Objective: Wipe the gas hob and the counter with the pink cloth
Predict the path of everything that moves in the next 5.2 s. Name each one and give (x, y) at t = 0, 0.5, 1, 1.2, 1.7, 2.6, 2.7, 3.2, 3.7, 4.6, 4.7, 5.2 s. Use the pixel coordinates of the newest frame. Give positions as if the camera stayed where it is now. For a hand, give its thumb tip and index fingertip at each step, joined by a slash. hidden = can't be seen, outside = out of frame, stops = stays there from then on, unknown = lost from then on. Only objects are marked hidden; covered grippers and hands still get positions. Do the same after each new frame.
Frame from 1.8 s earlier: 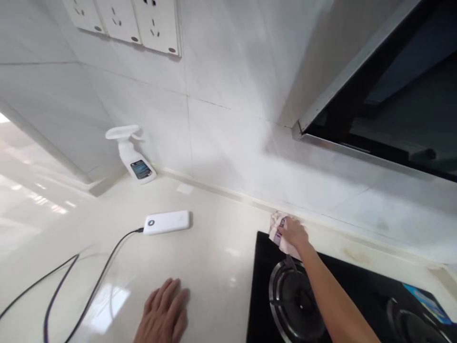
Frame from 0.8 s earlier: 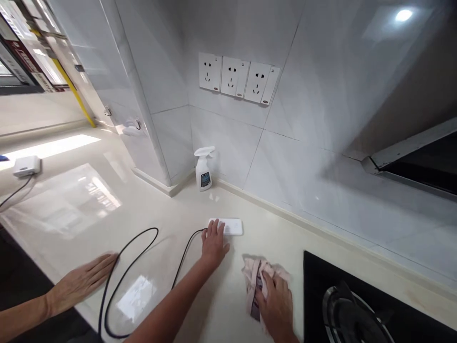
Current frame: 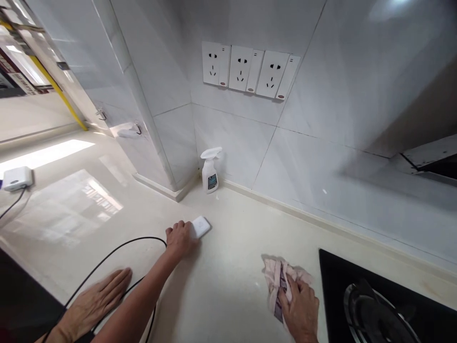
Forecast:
pink cloth: (284, 284) (292, 227) (226, 211) (224, 238) (243, 284) (230, 244) (229, 229) (302, 236) (227, 304) (304, 288) (304, 323) outside
white power bank with black cable: (195, 232) (183, 238) stops
left hand: (195, 240)/(190, 230) (197, 264)/(203, 244) (204, 292)/(204, 271) (201, 291)/(200, 271) (200, 288)/(201, 270) (205, 292)/(204, 272) (205, 292)/(204, 272) (208, 290)/(207, 273) (204, 289)/(205, 270) (210, 284)/(207, 268) stops
right hand: (282, 289)/(285, 278) (289, 221)/(297, 226) (213, 214)/(216, 204) (206, 254)/(211, 235) (247, 275)/(241, 262) (207, 272)/(209, 251) (210, 247)/(213, 230) (290, 232)/(298, 227) outside/(204, 314) (291, 303)/(297, 286) outside/(296, 322) outside

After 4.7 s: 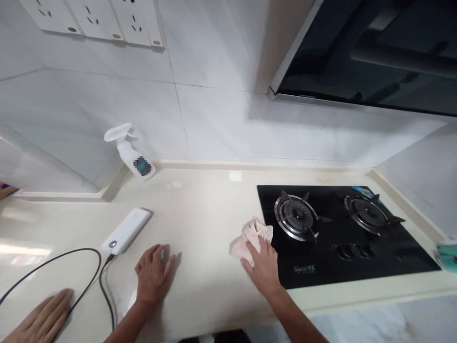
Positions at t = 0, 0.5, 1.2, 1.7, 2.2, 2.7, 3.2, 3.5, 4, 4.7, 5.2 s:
pink cloth: (252, 240) outside (221, 313) (237, 283) (209, 193) (169, 228) (136, 303) (168, 316) (260, 327) (252, 297) (223, 232)
left hand: (171, 256)/(166, 247) (169, 256)/(166, 247) (149, 294)/(149, 278) (145, 304)/(144, 286) (136, 339)/(130, 317) (116, 341)/(113, 320) outside/(96, 329) outside/(140, 316) (151, 342)/(161, 318) (158, 332)/(167, 316) outside/(156, 331)
right hand: (245, 257)/(247, 243) outside/(290, 339) (213, 330)/(215, 314) (223, 291)/(226, 268) (196, 193)/(204, 184) (150, 249)/(153, 231) outside/(93, 334) outside outside/(256, 323) (264, 305)/(275, 285) (219, 233)/(228, 217)

